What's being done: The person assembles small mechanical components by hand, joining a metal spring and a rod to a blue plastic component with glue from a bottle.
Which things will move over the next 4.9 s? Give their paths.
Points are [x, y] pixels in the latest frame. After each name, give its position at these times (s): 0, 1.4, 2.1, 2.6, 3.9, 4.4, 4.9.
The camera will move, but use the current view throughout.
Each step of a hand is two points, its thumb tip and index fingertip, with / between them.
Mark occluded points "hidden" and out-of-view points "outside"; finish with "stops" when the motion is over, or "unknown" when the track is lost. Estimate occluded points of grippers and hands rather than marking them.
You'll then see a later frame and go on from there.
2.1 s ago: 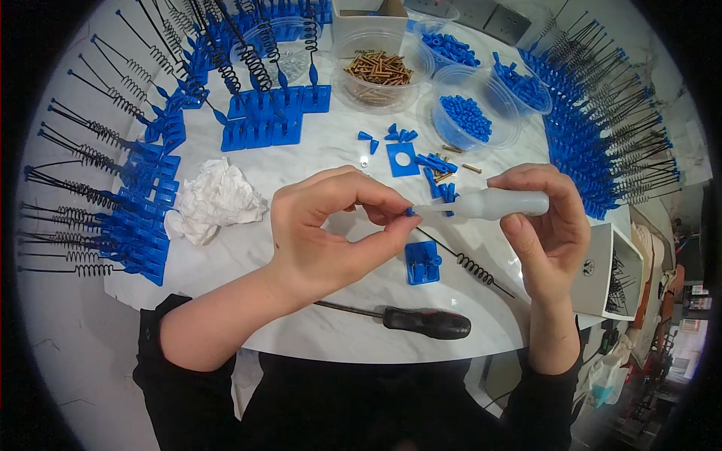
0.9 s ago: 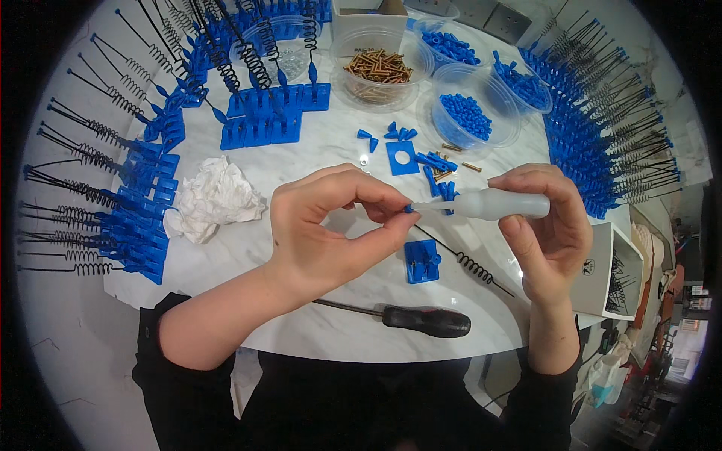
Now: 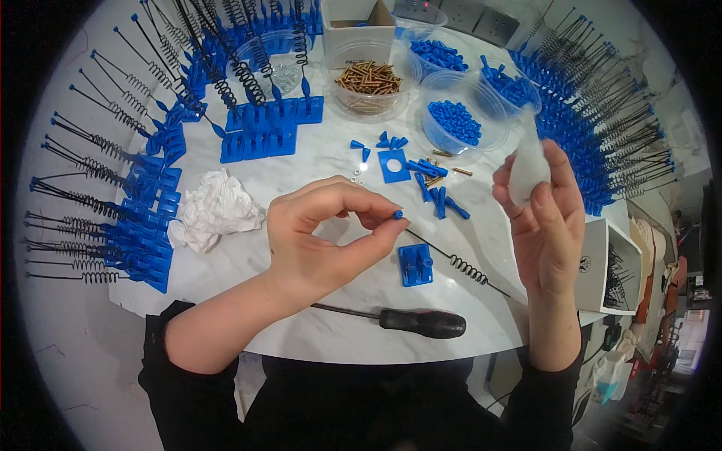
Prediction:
translucent white glue bottle: [529, 167] [509, 171] stops
small round blue cap: [398, 214] hidden [393, 222] [407, 233] [427, 272] stops
black coiled spring rod: [467, 268] [467, 268] [481, 260] [512, 229] [603, 234] stops
right hand: [535, 192]/[522, 146] [532, 182]/[554, 170] [469, 253]/[464, 221] [526, 209]/[532, 155] [490, 263]/[500, 242] [488, 263]/[496, 243] [488, 262]/[494, 245]

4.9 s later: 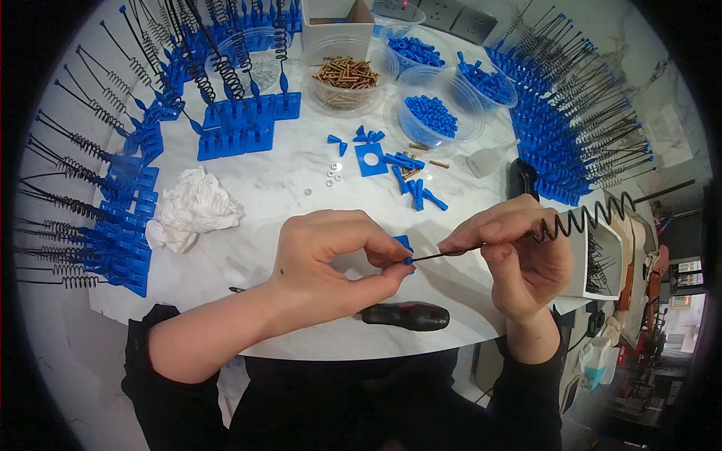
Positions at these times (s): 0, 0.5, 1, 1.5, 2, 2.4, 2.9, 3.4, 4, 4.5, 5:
black coiled spring rod: [584, 219] [577, 218] [565, 214] [573, 212] [573, 212] [566, 220] [559, 219] [575, 220] [575, 221] [560, 233] [560, 218]
right hand: [470, 249]/[476, 231] [462, 250]/[469, 232] [468, 245]/[473, 232] [460, 250]/[470, 223] [471, 240]/[473, 221] [466, 245]/[473, 234] [463, 244]/[472, 215] [472, 243]/[471, 219] [474, 245]/[470, 224] [462, 251]/[463, 229] [467, 244]/[469, 222]

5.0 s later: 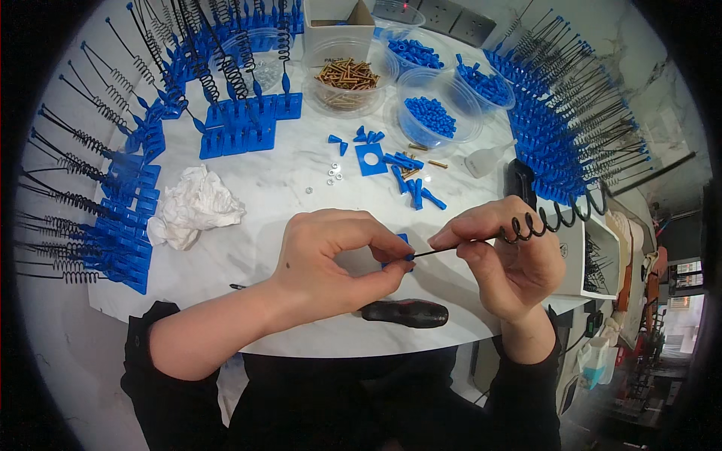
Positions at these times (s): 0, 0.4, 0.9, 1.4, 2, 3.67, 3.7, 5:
small round blue cap: [410, 257] [409, 256] [410, 256] [409, 255] [409, 253] [405, 214] stops
black coiled spring rod: [557, 215] [584, 210] [577, 216] [559, 216] [556, 209] [421, 163] [420, 163] [428, 150]
crumpled white tissue: [204, 201] [204, 201] [204, 201] [204, 201] [204, 201] [204, 201] [204, 201] [332, 192]
right hand: [466, 241]/[469, 218] [478, 239]/[474, 213] [462, 241]/[466, 219] [466, 240]/[471, 219] [463, 238]/[475, 215] [409, 200]/[420, 195] [408, 200]/[419, 195] [412, 191]/[422, 188]

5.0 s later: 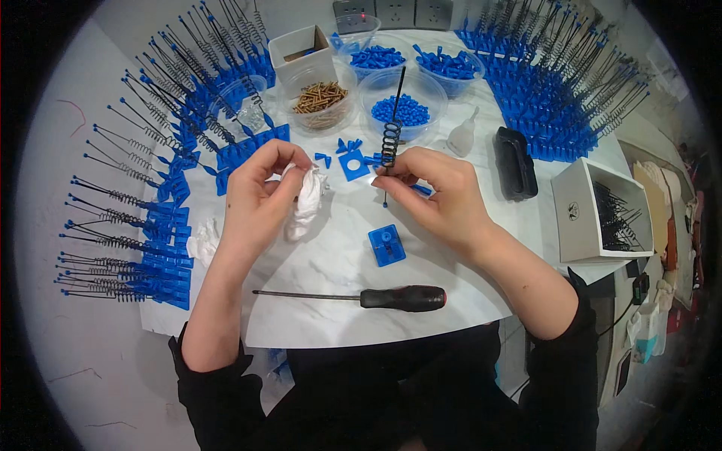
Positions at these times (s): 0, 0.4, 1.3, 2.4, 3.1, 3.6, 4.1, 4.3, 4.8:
black coiled spring rod: [390, 144] [397, 136] [396, 132] [387, 133] [378, 134] stops
crumpled white tissue: [306, 201] [316, 214] [332, 212] [345, 205] [352, 205] [357, 207] [355, 207] [356, 207] [348, 207]
left hand: [307, 171]/[301, 163] [333, 202]/[325, 190] [346, 219]/[343, 203] [363, 209]/[357, 198] [366, 193]/[364, 190] [366, 194]/[364, 193] [366, 194]/[364, 194] [366, 195]/[365, 193] [359, 191]/[357, 191]

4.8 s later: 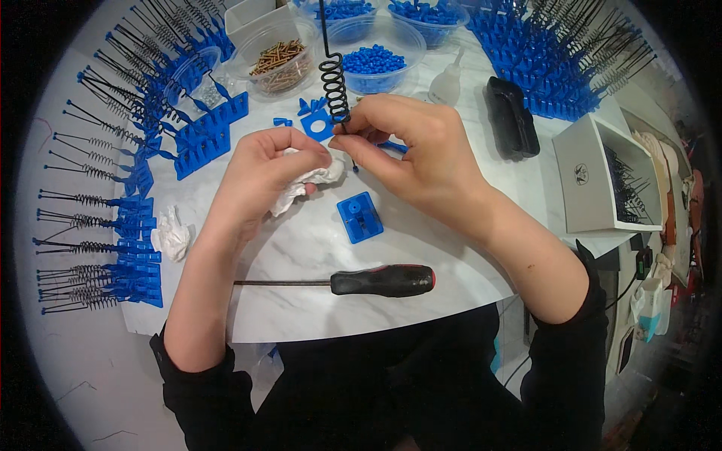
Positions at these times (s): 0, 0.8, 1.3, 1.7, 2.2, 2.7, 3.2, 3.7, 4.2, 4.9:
small round blue cap: [355, 169] [355, 171] [353, 173] [353, 172] [352, 174] [354, 171] [355, 174] [357, 172] [355, 173] [342, 34]
black coiled spring rod: [335, 89] [336, 105] [333, 108] [330, 112] [337, 111] [366, 106] [360, 110] [344, 112] [344, 108] [370, 180]
crumpled white tissue: [311, 176] [315, 174] [321, 175] [321, 175] [295, 159] [257, 143] [170, 225] [169, 222] stops
left hand: [325, 156]/[324, 157] [331, 158]/[329, 153] [338, 163]/[332, 160] [341, 160]/[333, 160] [304, 138]/[306, 138] [241, 120]/[256, 104] [184, 232]/[168, 198] [222, 193]/[222, 164] [302, 145]/[305, 120] [355, 263]/[370, 225]
right hand: [349, 144]/[356, 134] [358, 152]/[354, 139] [356, 154]/[354, 141] [355, 154]/[354, 142] [356, 154]/[354, 143] [365, 149]/[362, 142] [368, 146]/[362, 138] [363, 153]/[357, 145] [358, 150]/[353, 142] [385, 125]/[355, 103]

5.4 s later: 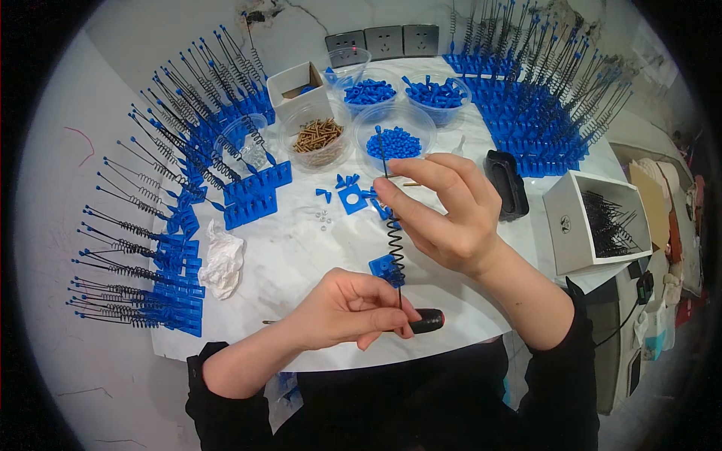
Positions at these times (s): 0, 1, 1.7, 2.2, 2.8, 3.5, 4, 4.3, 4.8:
translucent white glue bottle: [457, 151] [457, 151] [457, 151] [457, 151] [457, 151] [457, 151] [457, 151] [457, 151] [459, 167]
small round blue cap: [378, 130] [470, 68] [456, 61] [480, 42] [499, 43] [452, 67] [325, 55] [263, 57] hidden
black coiled spring rod: [396, 249] [420, 156] [398, 179] [414, 173] [419, 173] [401, 193] [361, 214] [329, 189] [316, 186]
small blue plastic cone: [327, 197] [327, 197] [341, 213] [353, 227] [370, 247] [374, 246] [366, 242] [343, 220] [334, 218]
left hand: [397, 322]/[407, 317] [315, 205]/[321, 183] [327, 204]/[327, 196] [340, 227]/[352, 210] [364, 253]/[369, 237] [372, 256]/[372, 235] [367, 251]/[366, 236] [347, 231]/[342, 217] [338, 225]/[329, 215]
right hand: [408, 200]/[389, 185] [401, 192]/[400, 176] [387, 206]/[383, 191] [399, 213]/[395, 178] [401, 211]/[404, 174] [388, 232]/[389, 195] [394, 225]/[391, 187] [481, 134]/[501, 98] [458, 177]/[472, 158]

